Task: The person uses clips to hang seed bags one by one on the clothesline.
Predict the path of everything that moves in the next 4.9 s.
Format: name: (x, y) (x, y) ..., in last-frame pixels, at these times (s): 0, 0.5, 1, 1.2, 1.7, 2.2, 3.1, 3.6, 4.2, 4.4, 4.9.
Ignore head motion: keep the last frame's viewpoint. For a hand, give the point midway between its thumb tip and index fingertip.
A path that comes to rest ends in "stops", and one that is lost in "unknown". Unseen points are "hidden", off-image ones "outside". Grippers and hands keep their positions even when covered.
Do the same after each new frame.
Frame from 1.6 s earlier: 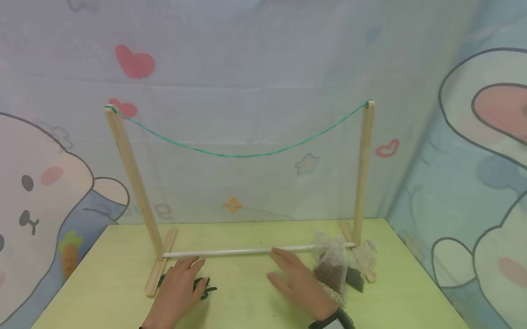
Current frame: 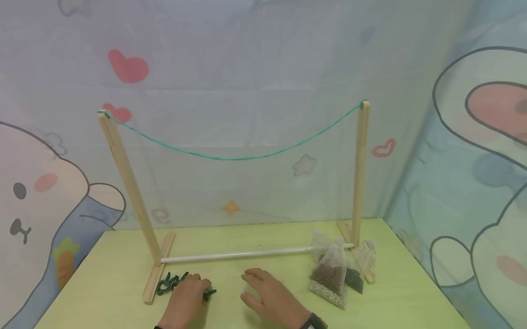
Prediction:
dark green plastic clip: (209, 293) (222, 273) (239, 272) (242, 272) (247, 270) (248, 274) (237, 266) (232, 266) (232, 267) (232, 267) (229, 259)
left hand: (217, 284) (237, 260) (251, 258) (255, 259) (255, 259) (255, 263) (244, 256) (239, 255) (239, 256) (239, 256) (237, 249)
right hand: (250, 275) (255, 262) (254, 262) (253, 267) (255, 263) (253, 267) (285, 249) (325, 239) (343, 243) (343, 244) (331, 243)

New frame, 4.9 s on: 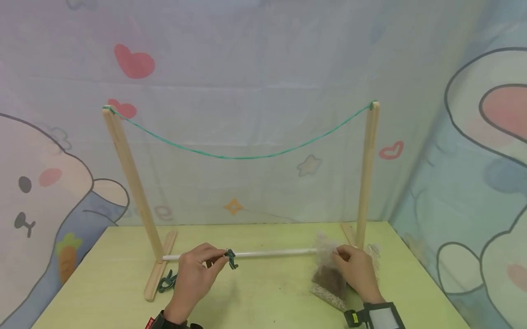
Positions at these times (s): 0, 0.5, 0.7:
dark green plastic clip: (231, 259) (228, 228) (226, 213)
mesh bag of brown seeds: (329, 275) (303, 272) (292, 266)
left hand: (239, 249) (235, 221) (233, 208)
right hand: (335, 246) (308, 242) (297, 236)

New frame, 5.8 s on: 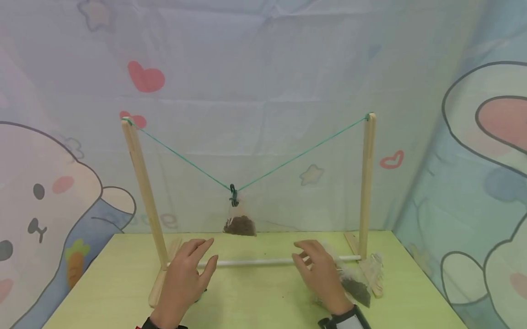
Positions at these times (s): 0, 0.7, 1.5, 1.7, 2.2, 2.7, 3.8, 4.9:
dark green plastic clip: hidden hidden (201, 289) (201, 289) (204, 293) (207, 292) (248, 280) (253, 280)
left hand: (227, 241) (223, 259) (215, 273) (216, 278) (215, 285) (219, 287) (256, 270) (260, 267)
right hand: (298, 243) (296, 257) (259, 274) (257, 275) (256, 280) (258, 279) (256, 275) (259, 275)

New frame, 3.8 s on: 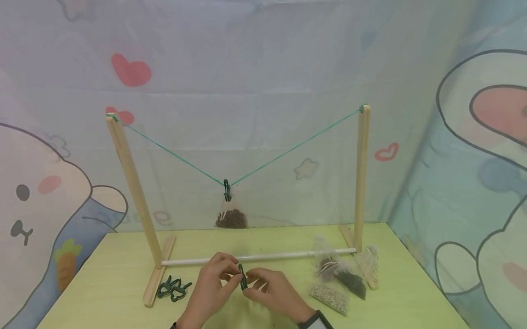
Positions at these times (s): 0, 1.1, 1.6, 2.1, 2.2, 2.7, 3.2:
right hand: (251, 271) (254, 272) (288, 255) (342, 247) (349, 248) (368, 252) (365, 253)

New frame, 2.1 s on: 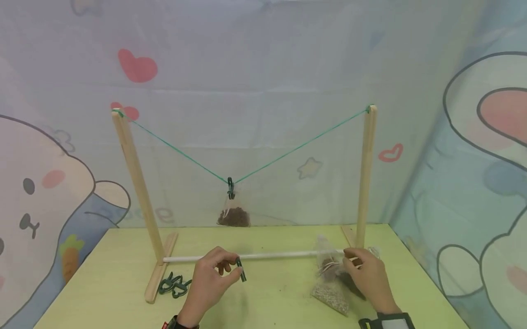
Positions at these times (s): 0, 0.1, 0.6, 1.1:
right hand: (344, 247) (351, 248) (370, 253) (367, 254)

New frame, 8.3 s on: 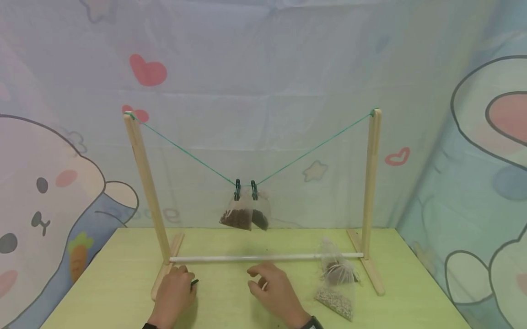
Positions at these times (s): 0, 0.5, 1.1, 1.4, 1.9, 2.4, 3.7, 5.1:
dark green plastic clip: (194, 282) (197, 289) (205, 290) (223, 281) (249, 273) (256, 272) (248, 269) (244, 270)
left hand: (207, 274) (207, 279) (219, 282) (236, 267) (258, 262) (263, 265) (257, 256) (254, 257)
right hand: (256, 268) (252, 273) (257, 272) (261, 266) (261, 265) (260, 267) (296, 255) (349, 269)

